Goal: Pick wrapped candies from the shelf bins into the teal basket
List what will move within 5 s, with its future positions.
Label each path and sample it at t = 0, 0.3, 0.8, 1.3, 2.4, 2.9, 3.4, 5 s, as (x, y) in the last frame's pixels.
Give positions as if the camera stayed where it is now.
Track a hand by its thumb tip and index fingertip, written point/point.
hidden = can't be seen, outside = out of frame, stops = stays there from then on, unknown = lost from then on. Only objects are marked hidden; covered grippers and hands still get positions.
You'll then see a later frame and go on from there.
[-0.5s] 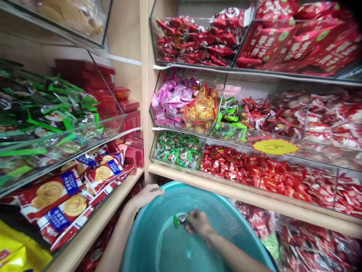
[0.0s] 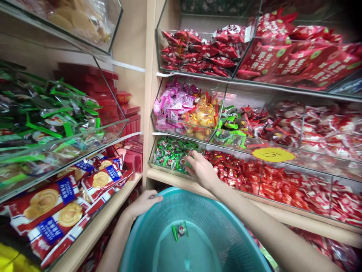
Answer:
teal plastic basket: (188, 243) (189, 243) (191, 261) (188, 244) (190, 261) (189, 245) (188, 248) (199, 270)
green-edged wrapped candy: hidden (183, 157) (193, 196) (184, 224) (184, 231) stops
green-edged wrapped candy: hidden hidden hidden hidden (184, 212) (189, 223) stops
green-edged wrapped candy: hidden hidden hidden hidden hidden hidden (186, 159) (199, 208)
left hand: (164, 198)/(158, 204) (164, 198)/(158, 204) (165, 199)/(159, 205) (165, 198)/(158, 203) (166, 200)/(159, 205) (166, 198)/(159, 204) (165, 198)/(158, 205) (201, 217)/(196, 213)
right hand: (187, 165)/(183, 162) (182, 164)/(183, 162) (194, 199)/(192, 194) (185, 224)/(184, 217) (184, 219)/(182, 212) (184, 198)/(182, 193) (185, 156)/(187, 156) (200, 209)/(197, 197)

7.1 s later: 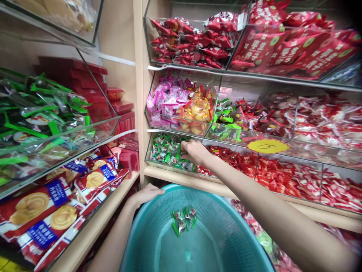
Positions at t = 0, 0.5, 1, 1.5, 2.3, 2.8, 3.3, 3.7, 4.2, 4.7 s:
teal plastic basket: (189, 239) (192, 252) (192, 249) (191, 254) (189, 252) (191, 255) (191, 245) (190, 243) (189, 242) (191, 251)
green-edged wrapped candy: hidden (167, 187) (168, 185) (169, 186) (169, 185) (200, 225) (197, 231) stops
green-edged wrapped candy: hidden hidden (187, 157) (188, 193) (186, 210) stops
green-edged wrapped candy: hidden hidden hidden hidden hidden hidden hidden hidden (181, 152) (191, 184)
left hand: (166, 192)/(159, 201) (170, 190)/(171, 192) (170, 189)/(170, 193) (170, 190)/(169, 194) (170, 189)/(172, 193) stops
right hand: (183, 157)/(183, 151) (185, 160)/(185, 156) (186, 163)/(186, 158) (192, 198)/(192, 191) (173, 184)/(174, 184) (201, 217)/(206, 222) unknown

